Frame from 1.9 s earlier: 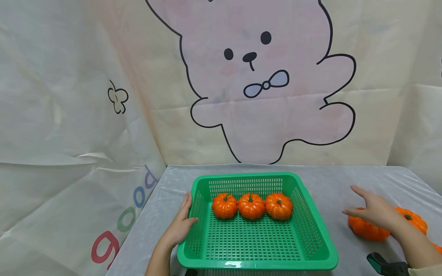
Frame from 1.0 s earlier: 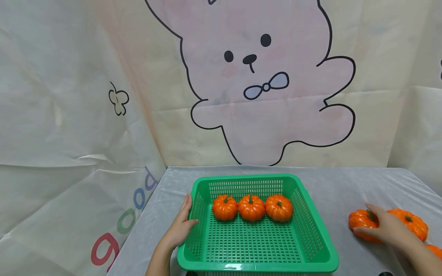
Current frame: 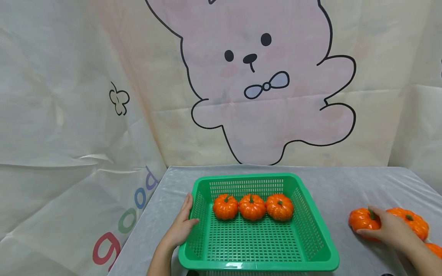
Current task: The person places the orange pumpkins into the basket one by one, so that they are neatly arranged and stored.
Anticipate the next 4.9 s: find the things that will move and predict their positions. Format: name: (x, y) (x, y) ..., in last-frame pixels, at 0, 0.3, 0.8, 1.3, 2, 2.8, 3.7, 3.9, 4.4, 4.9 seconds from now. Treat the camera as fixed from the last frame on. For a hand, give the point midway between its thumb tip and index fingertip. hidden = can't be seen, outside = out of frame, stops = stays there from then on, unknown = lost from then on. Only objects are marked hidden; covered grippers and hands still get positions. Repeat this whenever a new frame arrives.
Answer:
small orange pumpkin: (366, 222) (362, 217) (354, 205) (327, 188) (282, 189) (238, 210) (224, 212) (221, 216) (217, 230) (217, 233)
right hand: (369, 221) (365, 215) (357, 202) (328, 190) (282, 189) (238, 210) (222, 215) (219, 217) (216, 231) (215, 234)

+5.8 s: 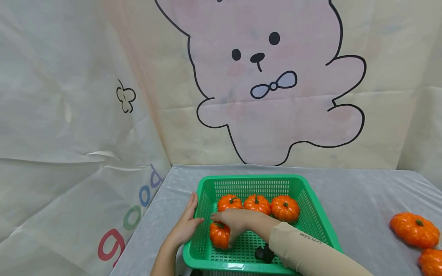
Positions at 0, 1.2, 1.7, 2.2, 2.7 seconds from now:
right hand: (221, 234) (240, 204) (269, 190) (312, 187) (337, 192)

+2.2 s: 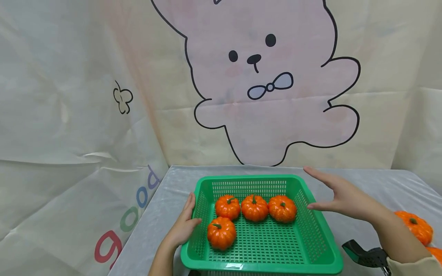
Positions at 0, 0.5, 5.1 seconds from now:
right hand: (309, 186) (333, 191) unknown

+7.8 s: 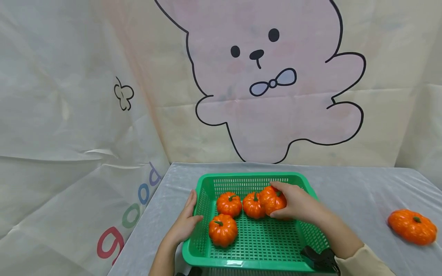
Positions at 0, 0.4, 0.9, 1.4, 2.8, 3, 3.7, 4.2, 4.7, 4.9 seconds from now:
small orange pumpkin: (274, 200) (268, 199) (259, 206) (255, 213) (252, 228) (254, 230) (256, 233) (256, 233) stops
right hand: (273, 200) (267, 199) (260, 205) (255, 214) (253, 229) (253, 231) (255, 234) (255, 236) (255, 234) (255, 229)

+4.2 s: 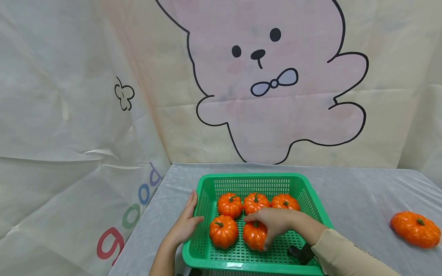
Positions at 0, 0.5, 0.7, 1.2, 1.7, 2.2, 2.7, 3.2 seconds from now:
right hand: (256, 237) (256, 236) (256, 231) (268, 208) (290, 202) (314, 199) (335, 198) (352, 207)

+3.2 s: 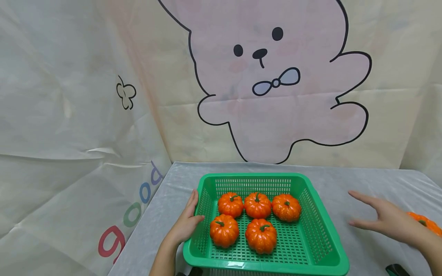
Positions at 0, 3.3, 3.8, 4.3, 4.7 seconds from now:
wide orange pumpkin: (426, 223) hidden hidden (409, 219) (398, 213)

